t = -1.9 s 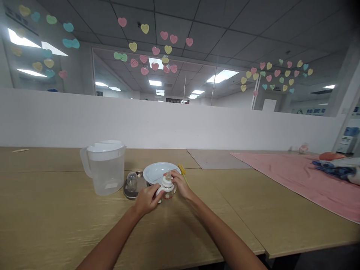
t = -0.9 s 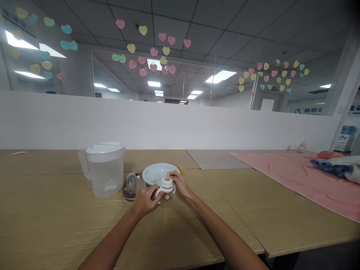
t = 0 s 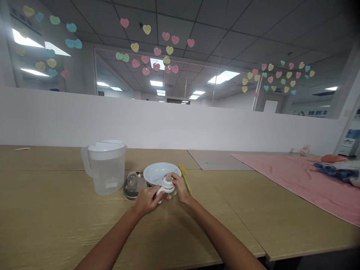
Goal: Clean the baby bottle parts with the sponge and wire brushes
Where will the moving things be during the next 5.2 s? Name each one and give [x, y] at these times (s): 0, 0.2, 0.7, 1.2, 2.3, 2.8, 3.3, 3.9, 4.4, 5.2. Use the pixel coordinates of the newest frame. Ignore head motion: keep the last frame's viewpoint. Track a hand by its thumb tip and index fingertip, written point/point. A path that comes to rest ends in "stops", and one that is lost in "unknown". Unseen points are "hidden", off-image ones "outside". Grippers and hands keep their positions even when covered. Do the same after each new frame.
left hand: [163, 192]/[159, 197] [163, 192]/[159, 197] [163, 192]/[159, 197] [164, 192]/[159, 197] [162, 193]/[160, 196] [162, 192]/[160, 195] [162, 192]/[158, 197] [162, 191]/[158, 197] [165, 194]/[162, 188] [164, 194]/[162, 189]
right hand: [171, 179]/[165, 178] [172, 179]/[165, 179] [172, 175]/[166, 173] [175, 179]/[172, 174] [169, 191]/[164, 188] [167, 194]/[161, 192] [168, 193]/[162, 190] [169, 182]/[169, 170] [173, 183]/[165, 176] [165, 183]/[168, 180]

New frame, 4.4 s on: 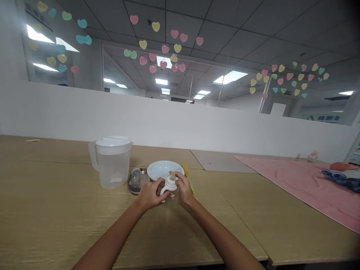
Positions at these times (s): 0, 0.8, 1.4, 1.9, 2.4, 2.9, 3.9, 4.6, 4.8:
clear dome bottle cap: [136, 176] [136, 176] [136, 176] [136, 176] [139, 176] [142, 176] [160, 173] [170, 177] [171, 175]
left hand: [168, 192]/[165, 185] [168, 191]/[165, 187] [168, 191]/[165, 186] [168, 190]/[165, 188] [144, 172]/[144, 169] [143, 179]/[143, 171] [158, 179]/[157, 172] [168, 188]/[170, 172] [171, 193]/[169, 171]
right hand: [176, 182]/[169, 174] [169, 181]/[172, 178] [170, 183]/[168, 175] [168, 183]/[169, 175] [167, 183]/[169, 175] [167, 183]/[169, 175] [166, 184]/[170, 172] [167, 184]/[170, 176] [170, 183]/[173, 170]

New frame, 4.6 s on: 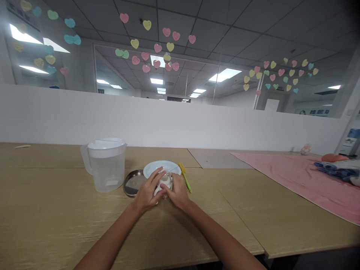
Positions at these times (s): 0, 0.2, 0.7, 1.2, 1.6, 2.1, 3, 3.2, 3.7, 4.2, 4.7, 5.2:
clear dome bottle cap: [165, 177] [166, 175] [166, 175] [167, 175] [167, 175] [166, 175] [167, 175] [168, 176] [169, 176] [169, 176] [182, 164] [177, 170]
left hand: [164, 188]/[165, 172] [167, 193]/[164, 171] [166, 190]/[165, 171] [168, 189]/[166, 171] [167, 188]/[165, 170] [167, 188]/[165, 170] [166, 189]/[159, 167] [167, 193]/[162, 170] [169, 195]/[166, 175] [169, 194]/[167, 180] [169, 194]/[167, 177] [170, 194]/[166, 177]
right hand: [163, 184]/[166, 176] [166, 183]/[169, 170] [166, 183]/[168, 168] [172, 178]/[169, 169] [174, 174]/[169, 169] [173, 175]/[169, 169] [176, 175]/[175, 168] [168, 180]/[171, 168] [168, 177]/[168, 171] [167, 181]/[169, 168] [180, 171]/[187, 160] [178, 174]/[182, 162]

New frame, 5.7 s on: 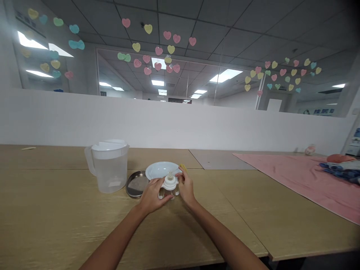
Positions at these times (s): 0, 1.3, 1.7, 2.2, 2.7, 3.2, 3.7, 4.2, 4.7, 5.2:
white collar with nipple and straw: [170, 180] [170, 180] [171, 179] [172, 178] [171, 178] [170, 178] [178, 170] [192, 164] [191, 166] [184, 170]
clear dome bottle cap: [174, 173] [160, 174] stops
right hand: [180, 175]/[178, 166] [167, 183]/[168, 177] [168, 182]/[171, 172] [172, 181]/[171, 170] [173, 183]/[175, 170] [171, 185]/[173, 170] [178, 175]/[179, 166] [189, 168]/[194, 164] [186, 168]/[195, 167] unknown

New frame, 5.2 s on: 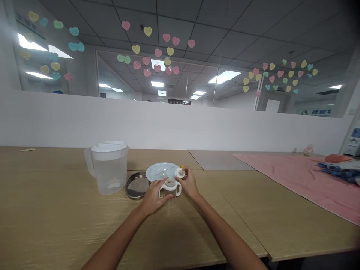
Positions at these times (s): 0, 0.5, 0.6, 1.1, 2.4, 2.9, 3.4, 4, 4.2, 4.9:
white collar with nipple and straw: [183, 171] [177, 175] [176, 175] [179, 171] [176, 175] [179, 172] [177, 174] [184, 169] [184, 169] [184, 174]

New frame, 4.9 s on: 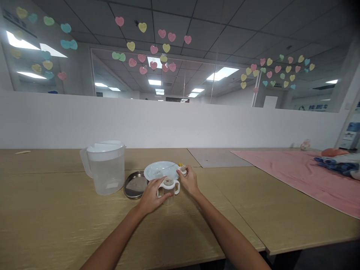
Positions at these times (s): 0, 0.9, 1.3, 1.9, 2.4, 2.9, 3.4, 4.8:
white collar with nipple and straw: [182, 172] [181, 174] [178, 175] [168, 178] stops
translucent lidded water pitcher: [107, 168] [107, 168] [107, 168] [114, 165] [119, 162] [130, 162] [129, 161] hidden
right hand: [179, 170]/[182, 170] [180, 175]/[179, 165] [176, 174]/[179, 166] [178, 171]/[176, 169] [178, 172]/[176, 171] [178, 172]/[175, 172] [178, 172]/[175, 172] [187, 179]/[190, 174]

